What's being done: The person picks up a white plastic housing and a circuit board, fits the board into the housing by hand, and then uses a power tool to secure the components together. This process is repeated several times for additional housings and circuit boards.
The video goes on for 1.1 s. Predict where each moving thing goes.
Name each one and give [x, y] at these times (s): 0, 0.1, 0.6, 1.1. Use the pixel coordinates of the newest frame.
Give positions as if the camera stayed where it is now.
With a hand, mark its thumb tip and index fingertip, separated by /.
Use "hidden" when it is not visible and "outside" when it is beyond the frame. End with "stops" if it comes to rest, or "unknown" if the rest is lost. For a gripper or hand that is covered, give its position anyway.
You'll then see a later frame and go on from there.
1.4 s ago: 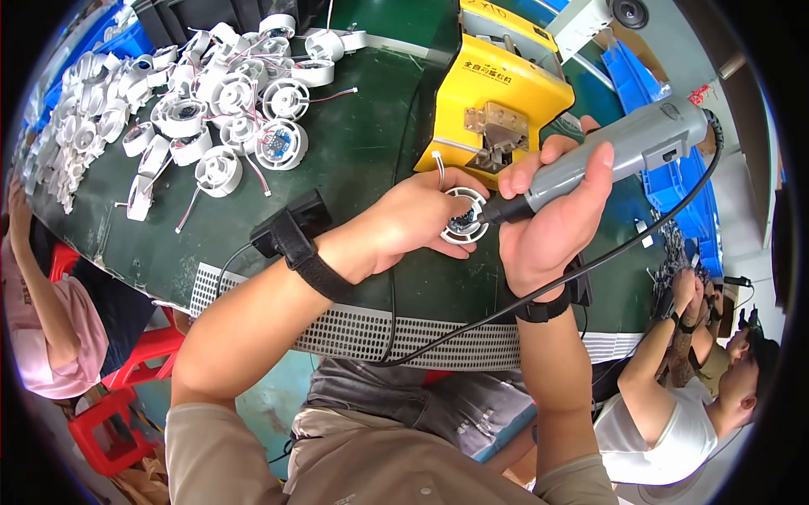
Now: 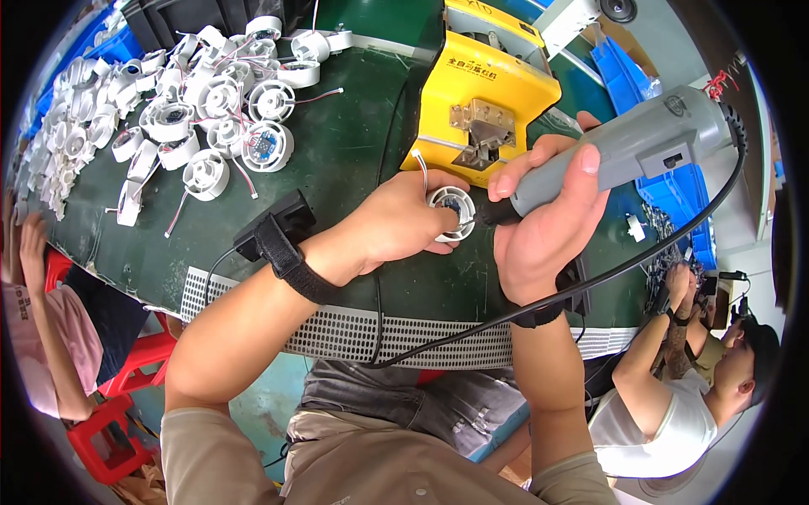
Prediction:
left hand: [458, 220]/[465, 196] [457, 221]/[466, 197] [453, 204]/[464, 196] [449, 203]/[461, 196]

